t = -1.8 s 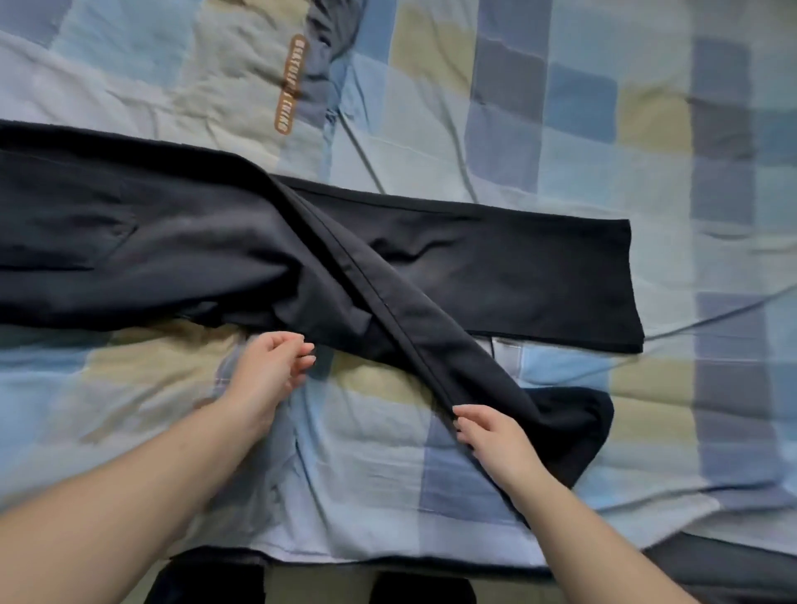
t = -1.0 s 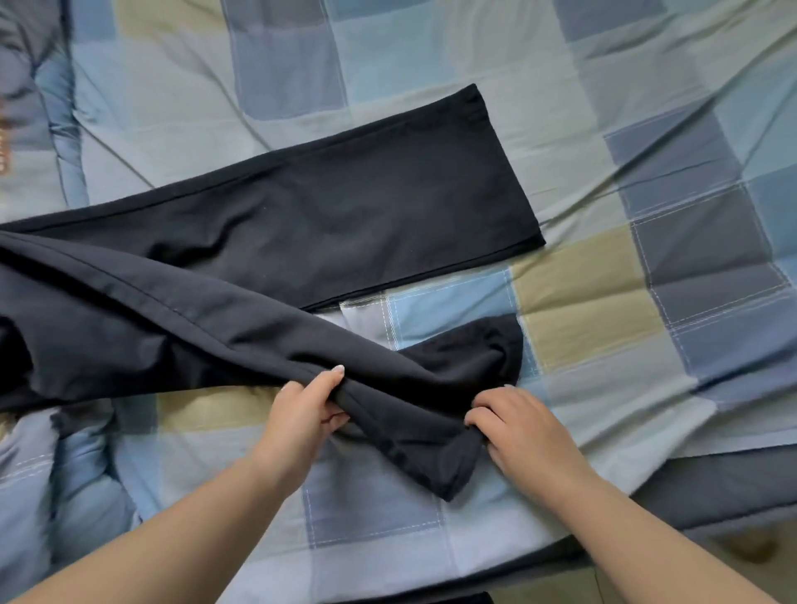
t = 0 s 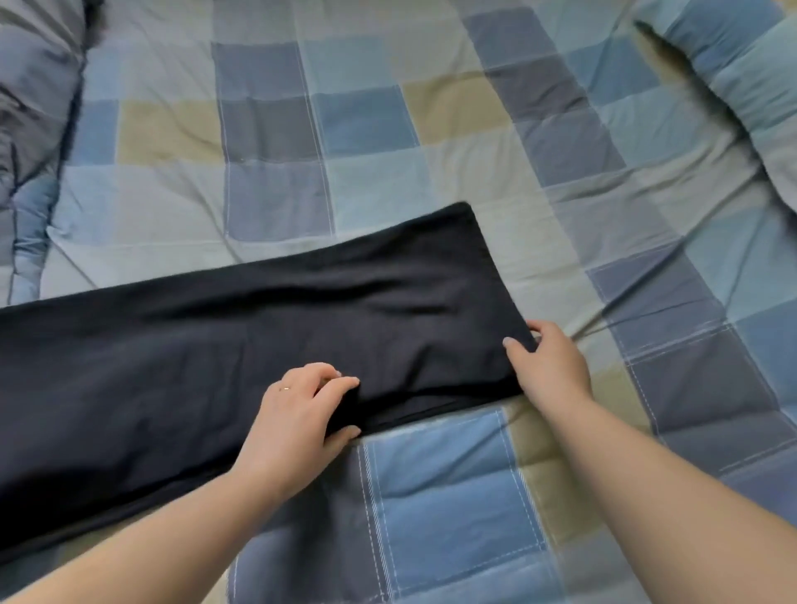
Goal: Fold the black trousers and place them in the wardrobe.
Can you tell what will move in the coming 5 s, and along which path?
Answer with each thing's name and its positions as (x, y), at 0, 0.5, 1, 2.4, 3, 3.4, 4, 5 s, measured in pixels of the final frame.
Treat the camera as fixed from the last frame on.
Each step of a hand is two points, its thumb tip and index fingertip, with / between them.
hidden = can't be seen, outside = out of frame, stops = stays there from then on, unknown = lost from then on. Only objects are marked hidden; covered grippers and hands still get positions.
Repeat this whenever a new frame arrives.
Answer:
black trousers: (212, 374) (182, 370) (140, 393) outside outside outside outside outside
left hand: (352, 439)/(352, 383) (263, 426)/(257, 430) (298, 430)/(296, 409) outside outside outside outside outside
right hand: (509, 334)/(524, 324) (533, 330)/(536, 358) (527, 350)/(529, 348) unknown

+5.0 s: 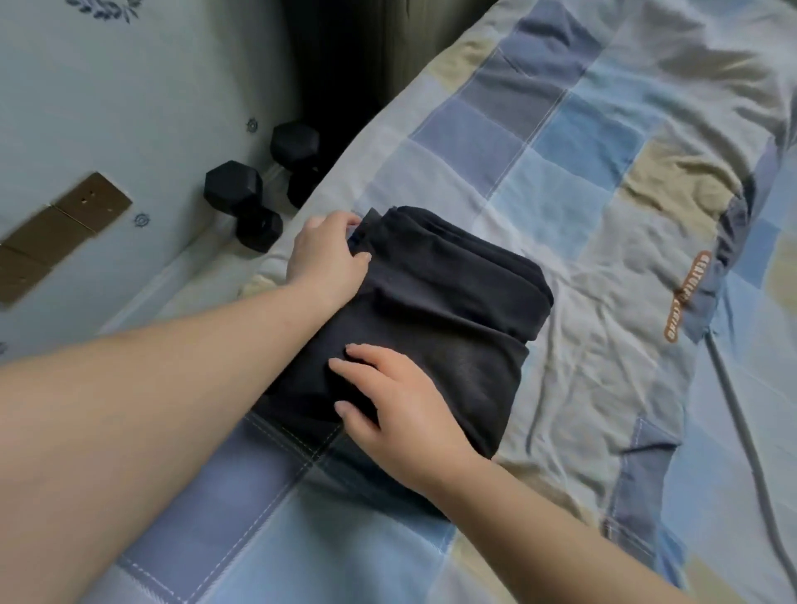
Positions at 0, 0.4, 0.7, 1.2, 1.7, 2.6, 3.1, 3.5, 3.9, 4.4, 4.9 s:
black trousers: (423, 330) (399, 342) (403, 342) (408, 339) (417, 337) (410, 348) (414, 352) (422, 382) outside hidden hidden
left hand: (368, 252)/(360, 226) (468, 500)/(470, 476) (442, 473)/(442, 493) (413, 474)/(435, 489) (451, 494)/(438, 456) (409, 326)/(400, 269) (364, 348)/(348, 283) (364, 396)/(374, 344) outside/(499, 584) unknown
right hand: (338, 399)/(332, 355) (542, 315)/(537, 294) (552, 310)/(547, 310) (553, 299)/(545, 301) (503, 271)/(512, 261) (428, 343)/(451, 298) (448, 422)/(490, 369) (453, 424)/(479, 362) outside unknown

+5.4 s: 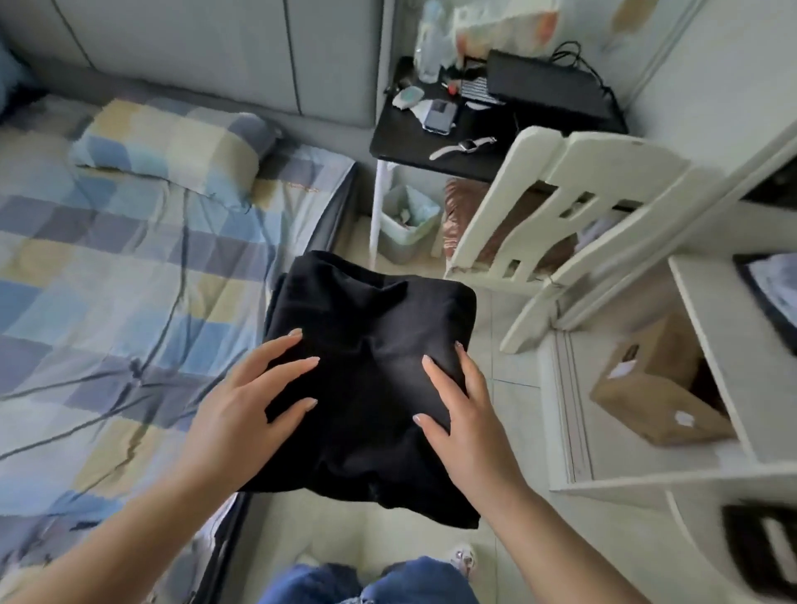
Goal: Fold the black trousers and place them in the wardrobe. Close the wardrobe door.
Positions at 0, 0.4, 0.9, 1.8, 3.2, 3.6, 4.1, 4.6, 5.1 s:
black trousers: (367, 380) (617, 378) (772, 308) outside outside outside stops
white sliding wardrobe door: (722, 93) (722, 93) (722, 93) (722, 93) (722, 93) (722, 93) (722, 93) (722, 93) outside
left hand: (309, 405)/(314, 363) (552, 384)/(566, 349) (704, 296)/(729, 279) outside outside outside outside outside outside
right hand: (413, 413)/(419, 353) (649, 418)/(669, 363) (784, 348)/outside outside outside outside outside outside outside

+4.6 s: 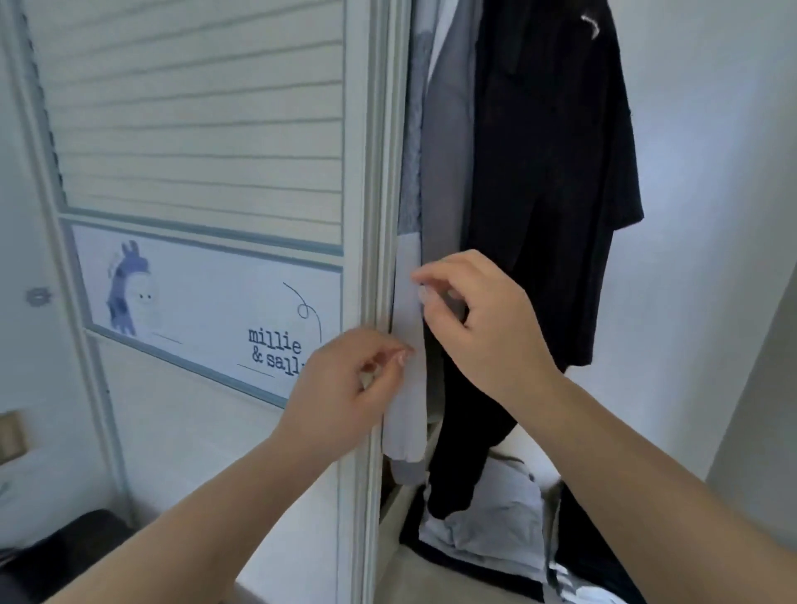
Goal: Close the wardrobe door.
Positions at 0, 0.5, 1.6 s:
white sliding wardrobe door: (212, 268) (189, 203) (292, 175)
left hand: (400, 358)/(415, 358) (349, 307)/(313, 239) (493, 336)/(461, 267)
right hand: (426, 289)/(411, 276) (338, 244)/(331, 216) (510, 262)/(505, 249)

